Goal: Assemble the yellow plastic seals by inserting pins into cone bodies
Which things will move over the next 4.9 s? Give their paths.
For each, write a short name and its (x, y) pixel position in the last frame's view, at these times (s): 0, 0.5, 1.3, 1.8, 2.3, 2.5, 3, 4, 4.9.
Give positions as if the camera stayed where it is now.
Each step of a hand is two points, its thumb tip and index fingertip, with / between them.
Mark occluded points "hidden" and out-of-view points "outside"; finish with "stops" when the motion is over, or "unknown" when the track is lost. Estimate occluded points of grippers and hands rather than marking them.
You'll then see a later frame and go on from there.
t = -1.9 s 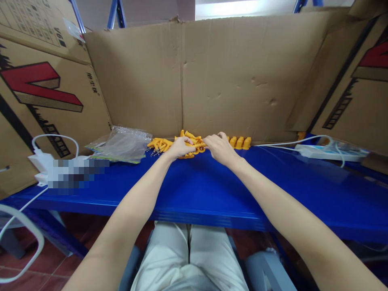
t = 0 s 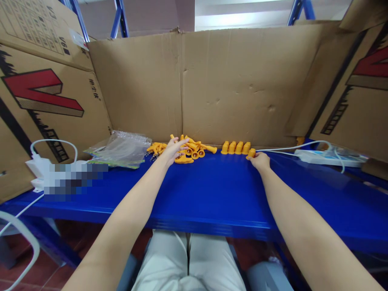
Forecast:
yellow plastic cone cap: (252, 154) (230, 154) (226, 152) stops
yellow tapered plastic tube: (173, 139) (167, 131) (161, 143) hidden hidden hidden hidden hidden hidden
yellow plastic cone cap: (213, 150) (213, 150) (213, 150) (213, 150) (209, 148) (210, 147) (207, 140) hidden hidden
yellow tapered plastic tube: (206, 146) (206, 146) (206, 146) (206, 146) (204, 146) (204, 145) (199, 141) (191, 150) (191, 151)
left hand: (189, 139)/(179, 136) (174, 142)/(173, 131) (162, 149)/(164, 144) (165, 143)/(164, 139) (173, 147)/(177, 144) (178, 149)/(183, 145) (189, 150)/(190, 138) (187, 153)/(186, 146) (187, 155)/(188, 148)
right hand: (247, 158)/(249, 158) (231, 157)/(231, 158) (229, 158)/(228, 158) (224, 153)/(223, 155) (210, 152)/(209, 147) (211, 150)/(210, 148) (212, 142)/(207, 140) (201, 152)/(200, 149) (201, 153)/(199, 149)

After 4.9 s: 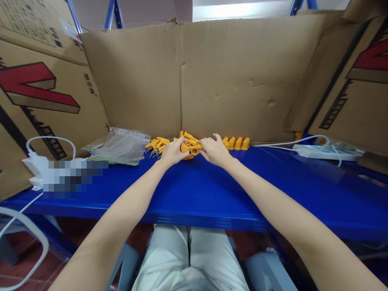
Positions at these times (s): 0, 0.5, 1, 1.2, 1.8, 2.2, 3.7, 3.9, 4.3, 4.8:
yellow tapered plastic tube: (190, 147) (191, 148) (190, 148) (190, 147) (190, 149) (190, 149) (153, 128) (159, 131) (162, 137) (163, 138)
left hand: (187, 151)/(187, 144) (187, 151)/(187, 144) (187, 152)/(187, 145) (186, 151)/(186, 145) (187, 153)/(186, 147) (187, 153)/(186, 147) (160, 132)/(157, 127) (162, 138)/(162, 133) (167, 146)/(166, 140) (165, 146)/(167, 140)
right hand: (201, 149)/(199, 145) (202, 149)/(200, 147) (203, 146)/(199, 145) (201, 149)/(199, 146) (203, 148)/(200, 145) (203, 150)/(201, 147) (232, 152)/(231, 152) (232, 153)/(232, 151) (232, 153)/(231, 149) (233, 153)/(233, 143)

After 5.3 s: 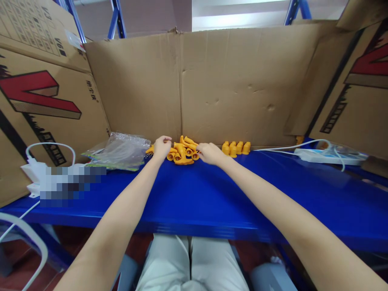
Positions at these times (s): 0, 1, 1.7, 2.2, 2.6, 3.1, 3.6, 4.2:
yellow plastic cone cap: hidden hidden hidden (241, 141) (244, 156) (242, 153) stops
yellow tapered plastic tube: hidden (180, 148) (186, 150) (169, 140) (161, 133) (163, 139) (165, 143) (168, 141)
left hand: (168, 143)/(172, 140) (179, 151)/(181, 146) (185, 154)/(183, 148) (167, 145)/(168, 141) (159, 141)/(165, 137) (160, 148)/(167, 143) (160, 148)/(166, 145) (165, 150)/(170, 145)
right hand: (199, 152)/(198, 153) (185, 148)/(183, 147) (202, 143)/(198, 145) (236, 142)/(239, 141) (241, 153)/(243, 151) (241, 157)/(241, 156) stops

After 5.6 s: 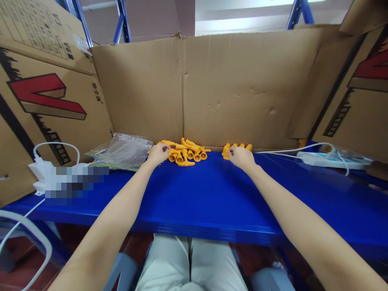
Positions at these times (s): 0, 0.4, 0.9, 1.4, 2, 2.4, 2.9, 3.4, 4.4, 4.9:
yellow tapered plastic tube: hidden hidden (192, 147) (191, 145) (189, 150) (187, 154) (187, 154) (186, 154) (182, 161) (178, 160)
left hand: (167, 150)/(171, 149) (170, 153)/(174, 152) (170, 153)/(174, 152) (173, 153)/(177, 148) (181, 154)/(183, 149) (182, 157)/(184, 152) (182, 157)/(184, 152) (182, 157)/(184, 151) (190, 160)/(186, 162) (184, 156)/(184, 162)
right hand: (230, 151)/(229, 154) (213, 152)/(213, 155) (194, 151)/(196, 147) (196, 148)/(196, 144) (199, 151)/(195, 148) (197, 157)/(195, 154) (196, 158)/(195, 154) (197, 156)/(196, 152) (200, 148)/(195, 150) (218, 138)/(216, 137)

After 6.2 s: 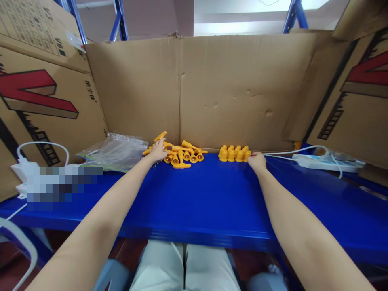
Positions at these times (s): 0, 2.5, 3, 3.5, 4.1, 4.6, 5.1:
yellow tapered plastic tube: (161, 137) (152, 145) stops
left hand: (169, 152)/(166, 139) (92, 177)/(88, 165) (94, 176)/(86, 165) (106, 158)/(107, 144) (179, 163)/(184, 162) (188, 161)/(182, 160) (187, 158)/(181, 155)
right hand: (248, 158)/(248, 155) (242, 130)/(243, 127) (245, 137)/(245, 135) (239, 141)/(240, 139) (221, 154)/(217, 151) (218, 156)/(212, 152) (217, 156)/(212, 152)

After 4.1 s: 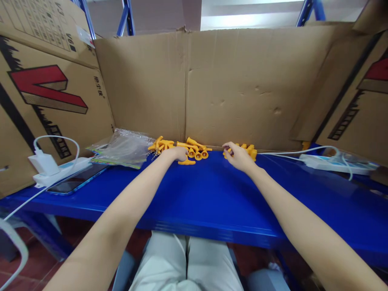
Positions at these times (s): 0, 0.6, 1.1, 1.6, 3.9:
yellow tapered plastic tube: hidden hidden (185, 148) (207, 150) (163, 135)
left hand: (184, 159)/(188, 158) (193, 157)/(186, 156) (191, 154)/(186, 152) (204, 154)/(205, 152) (178, 135)/(167, 129)
right hand: (226, 151)/(222, 149) (222, 153)/(217, 150) (222, 153)/(217, 149) (214, 154)/(207, 149) (229, 156)/(232, 151)

